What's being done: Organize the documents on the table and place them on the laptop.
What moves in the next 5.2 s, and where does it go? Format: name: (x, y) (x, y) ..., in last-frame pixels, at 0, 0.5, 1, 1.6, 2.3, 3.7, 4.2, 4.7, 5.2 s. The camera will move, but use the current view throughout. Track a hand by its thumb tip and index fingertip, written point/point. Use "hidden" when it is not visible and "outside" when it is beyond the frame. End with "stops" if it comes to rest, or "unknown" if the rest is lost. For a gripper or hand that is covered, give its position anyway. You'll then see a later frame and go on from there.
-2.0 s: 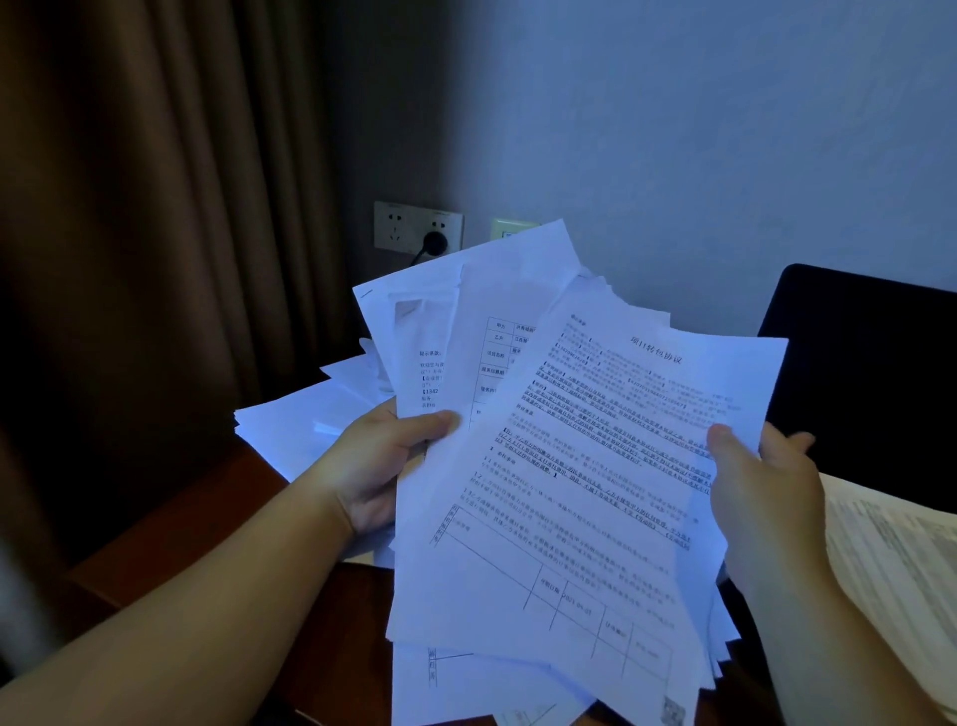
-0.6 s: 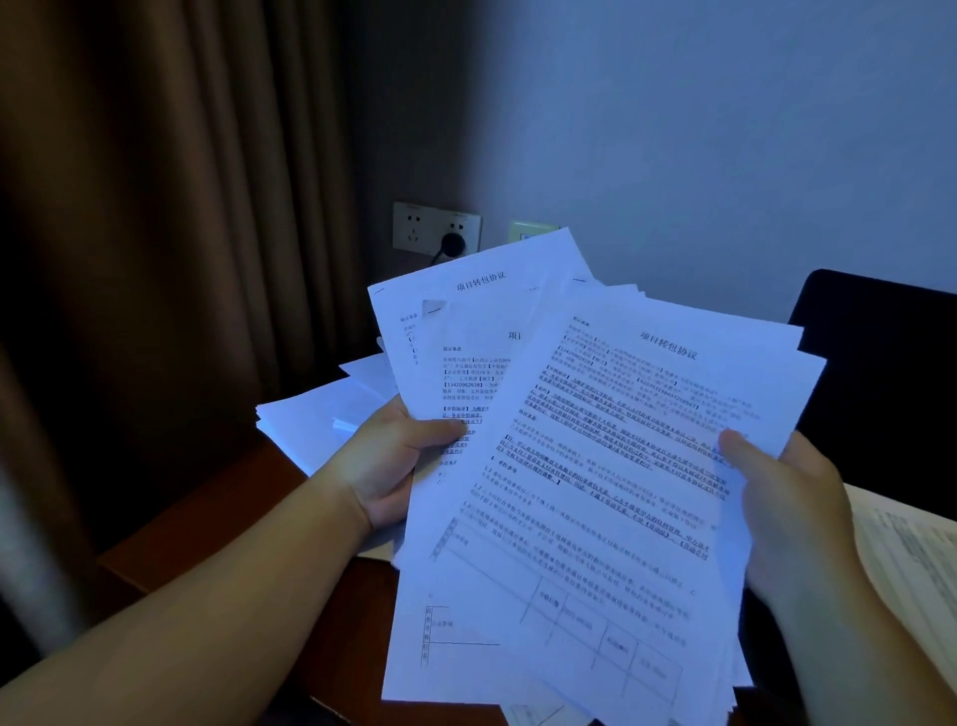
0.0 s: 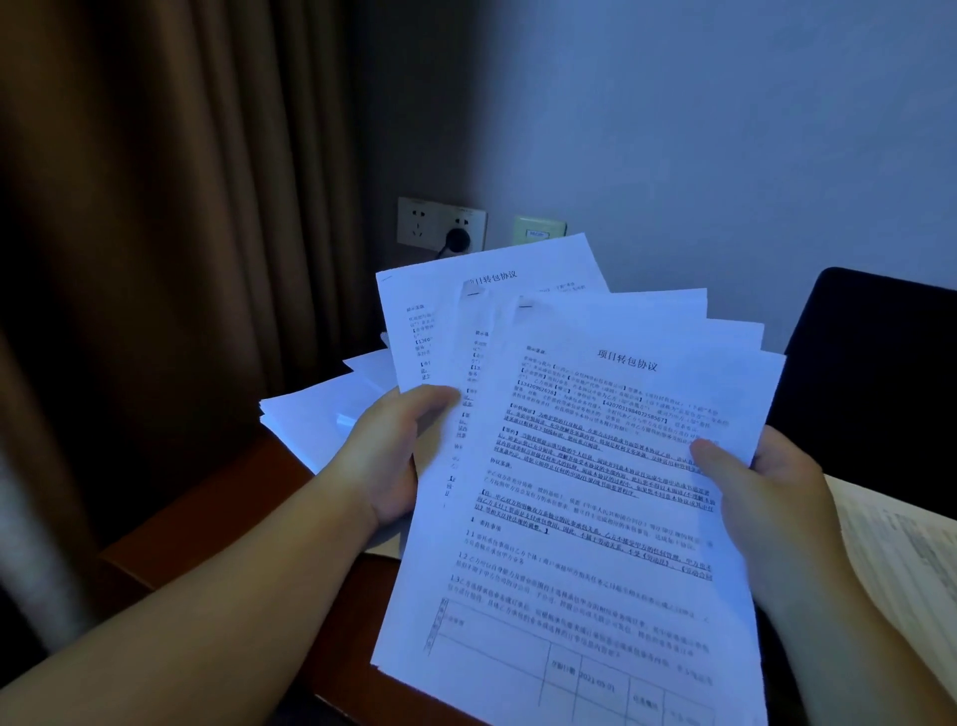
bunch of printed contract pages with QR code: (583, 501) (612, 481) (608, 485) (601, 492) (581, 492) (894, 526) (886, 513) outside outside
left hand: (457, 397)/(469, 384) (457, 429)/(472, 370) (441, 416)/(449, 362) (458, 396)/(471, 371) (485, 395)/(503, 392) (793, 619)/(782, 548) (707, 657)/(737, 633) (753, 520)/(701, 448) (876, 551)/(876, 522)
right hand: (692, 440)/(688, 417) (729, 436)/(734, 417) (725, 450)/(730, 427) (708, 447)/(708, 424) (697, 450)/(694, 423) outside outside outside outside

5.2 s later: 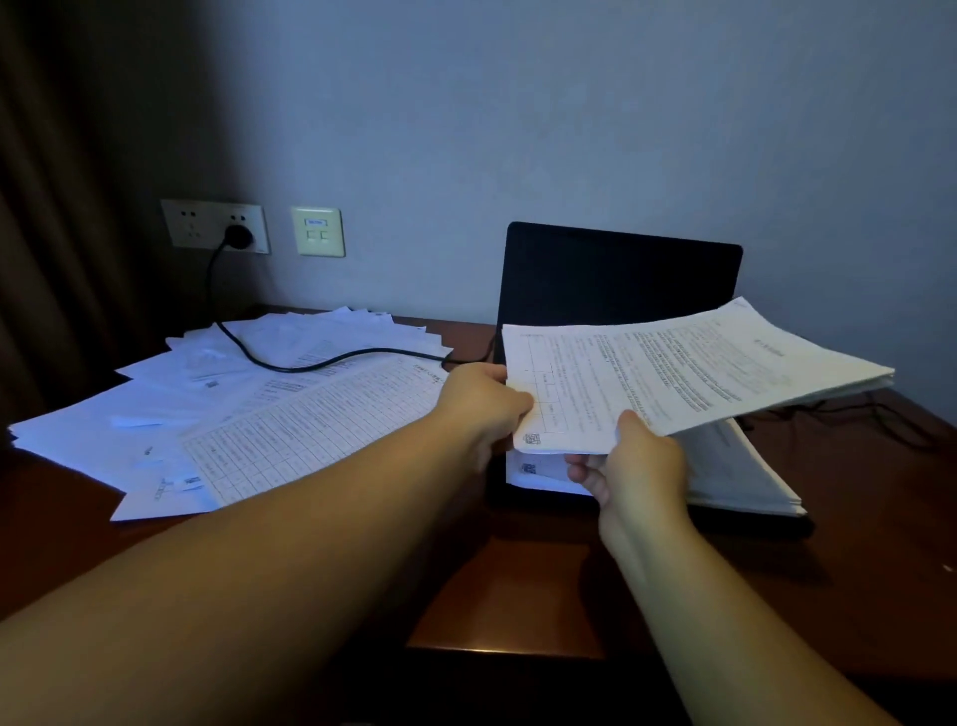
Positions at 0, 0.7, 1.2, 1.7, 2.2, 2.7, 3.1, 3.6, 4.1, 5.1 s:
bunch of printed contract pages with QR code: (673, 374) (638, 412) (622, 431) stops
bunch of papers topped by a red-stamped table sheet: (321, 427) (321, 427) (321, 427) (349, 461) (341, 463) (328, 464) (316, 486) (291, 507) (259, 542) (333, 395)
left hand: (529, 399)/(532, 382) (519, 418)/(513, 413) (482, 401)/(474, 387) (339, 408)/(308, 382) (285, 394)/(272, 385) (271, 407)/(237, 400) (230, 447)/(227, 442) (195, 487)/(216, 462) (142, 543)/(160, 472) (190, 411)/(210, 371)
right hand: (624, 414)/(611, 402) (603, 426)/(585, 430) (514, 440)/(493, 459) (378, 456)/(404, 374) (361, 478)/(366, 439) (359, 484)/(365, 439) (352, 495)/(353, 453) (334, 525)/(322, 492) (347, 503)/(361, 456) (433, 376)/(424, 350)

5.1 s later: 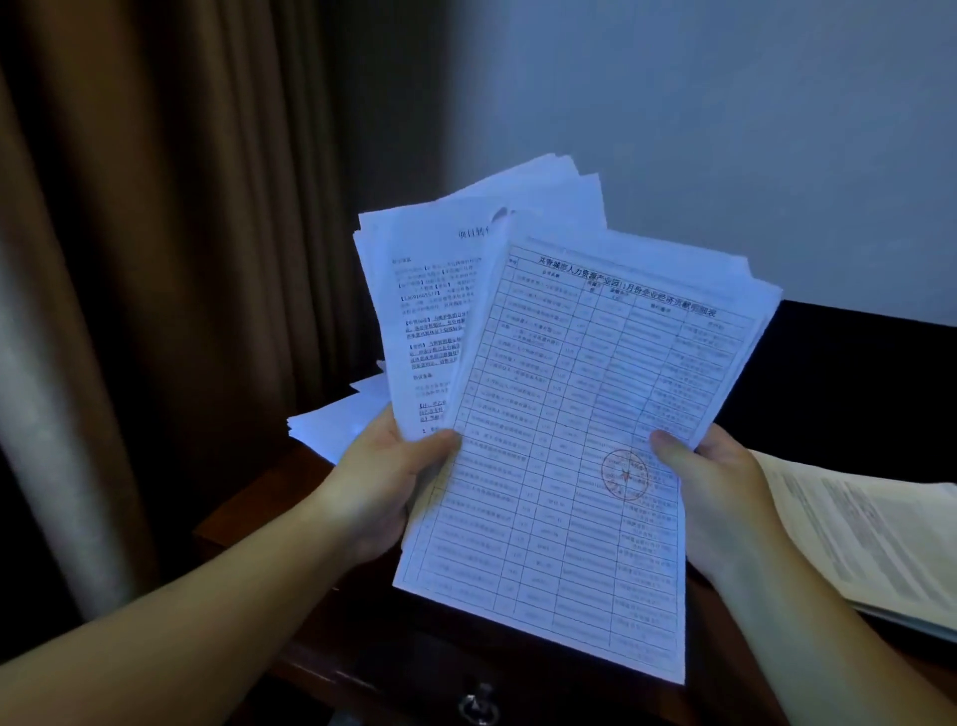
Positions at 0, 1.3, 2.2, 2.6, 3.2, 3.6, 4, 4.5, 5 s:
bunch of papers topped by a red-stamped table sheet: (565, 442) (596, 465) (563, 491) (565, 490) (558, 498) (566, 493) (573, 494) (604, 493) (570, 513)
left hand: (452, 436)/(464, 404) (491, 468)/(495, 450) (451, 470)/(461, 437) (444, 426)/(467, 418) (448, 417)/(465, 417) (455, 441)/(466, 423) (446, 420)/(458, 417) (444, 423)/(457, 412) (465, 420)/(478, 403)
right hand: (649, 437)/(643, 412) (663, 475)/(661, 446) (646, 483)/(636, 456) (647, 479)/(649, 453) (643, 481)/(642, 450) (646, 480)/(645, 450) (652, 481)/(648, 456) (690, 480)/(699, 445) (656, 493)/(652, 453)

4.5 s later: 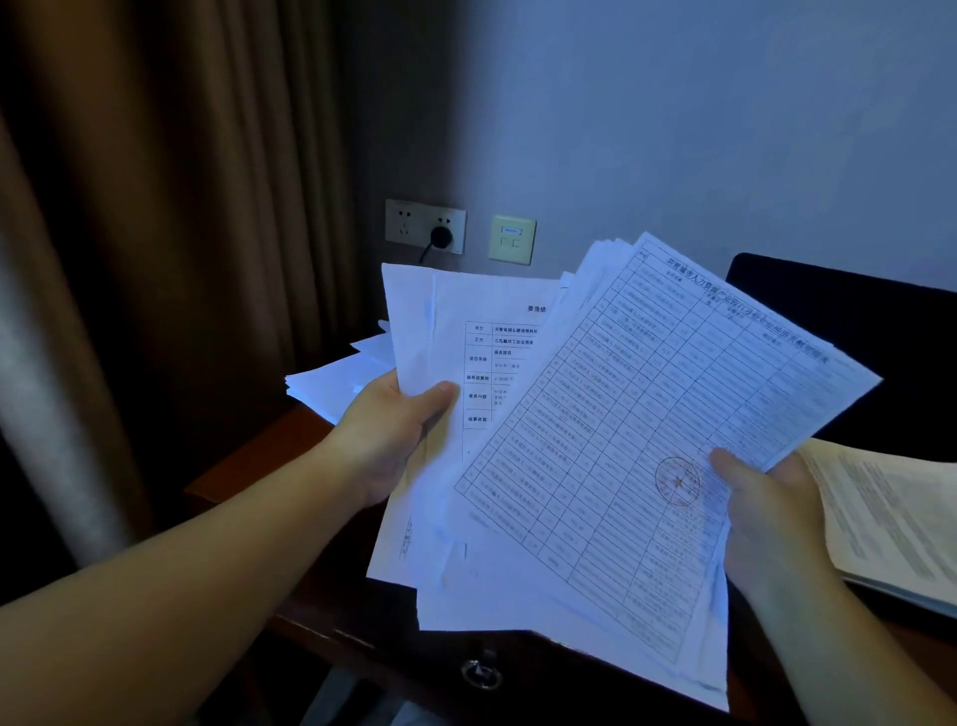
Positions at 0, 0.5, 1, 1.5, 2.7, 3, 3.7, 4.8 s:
bunch of papers topped by a red-stamped table sheet: (621, 464) (586, 484) (613, 474) (602, 470) (628, 450) (654, 435) (835, 416) (821, 421)
left hand: (450, 386)/(464, 376) (474, 384)/(487, 366) (471, 403)/(490, 362) (477, 397)/(494, 359) (483, 352)/(505, 327) (541, 380)/(540, 344) (642, 356)/(615, 297) (587, 480)/(594, 449)
right hand: (707, 454)/(719, 417) (671, 466)/(669, 424) (701, 461)/(706, 426) (692, 462)/(683, 429) (699, 452)/(694, 420) (714, 432)/(717, 386) (851, 401)/(867, 349) (775, 458)/(784, 431)

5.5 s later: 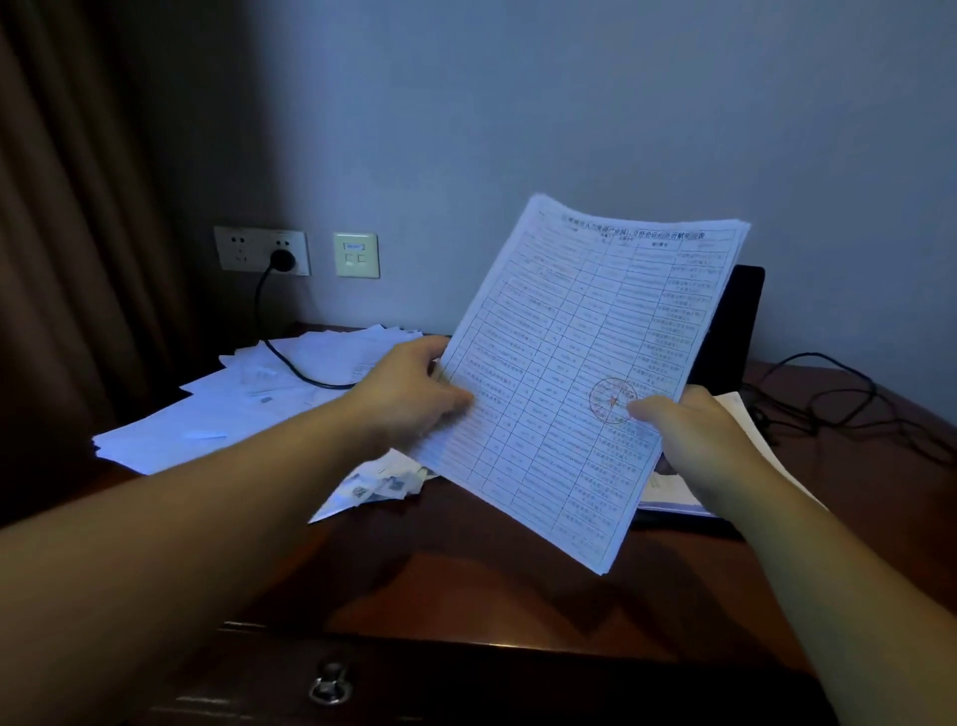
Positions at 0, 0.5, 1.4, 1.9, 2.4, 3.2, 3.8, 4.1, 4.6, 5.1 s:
bunch of papers topped by a red-stamped table sheet: (576, 377) (670, 374) (648, 427) (646, 425) (646, 440) (658, 448) stops
bunch of loose white printed text sheets: (321, 386) (321, 386) (321, 386) (321, 386) (321, 386) (321, 386) (371, 385) (373, 384) (380, 382) (381, 380)
left hand: (467, 399)/(475, 362) (558, 386)/(562, 385) (558, 435)/(547, 429) (548, 435)/(539, 430) (545, 445)/(532, 428) (411, 390)/(403, 351) (286, 384)/(286, 372) (289, 382)/(282, 381) (303, 381)/(288, 375) (298, 378)/(287, 383)
right hand: (627, 401)/(608, 397) (706, 432)/(713, 437) (669, 433)/(649, 452) (658, 462)/(640, 484) (647, 457)/(628, 495) (468, 393)/(464, 365) (329, 430)/(340, 390) (326, 427)/(336, 390) (315, 421)/(342, 395) (321, 413)/(345, 407)

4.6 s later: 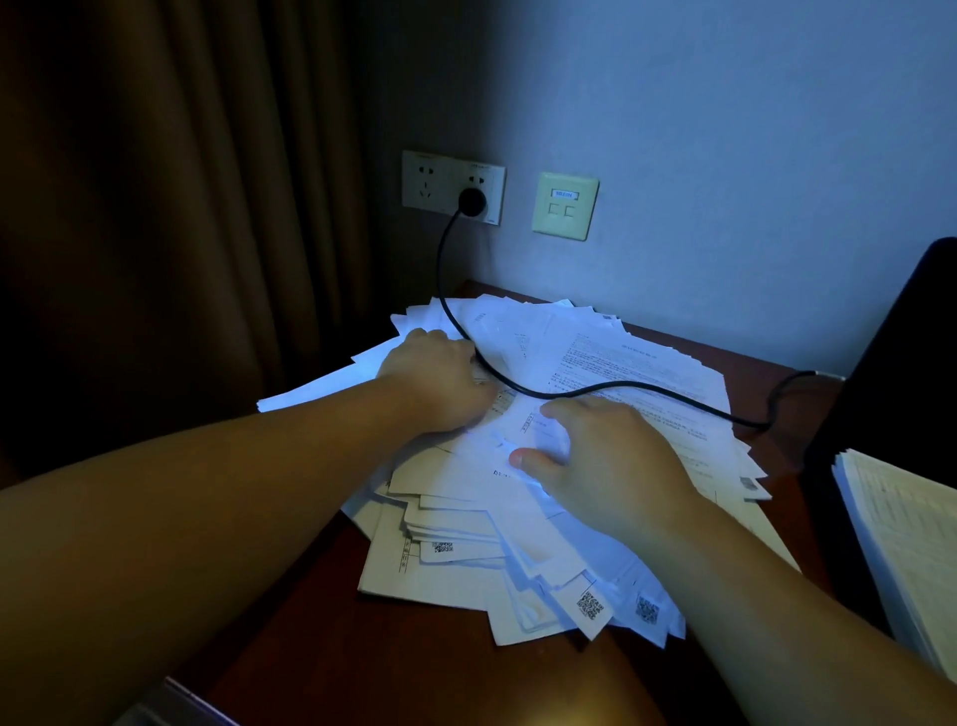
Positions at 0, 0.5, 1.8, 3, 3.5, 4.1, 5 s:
bunch of loose white printed text sheets: (598, 404) (599, 402) (608, 402) (612, 410) (585, 440) (601, 513) (585, 524)
left hand: (491, 377)/(469, 359) (484, 370)/(467, 369) (537, 389)/(511, 379) (495, 388)/(490, 367) (436, 398)/(458, 395) (368, 477)/(405, 464) (473, 493)/(489, 493)
right hand: (512, 449)/(542, 410) (521, 438)/(544, 428) (547, 410)/(546, 399) (493, 459)/(537, 419) (546, 517)/(511, 451) (593, 576)/(540, 542) (523, 556)/(523, 585)

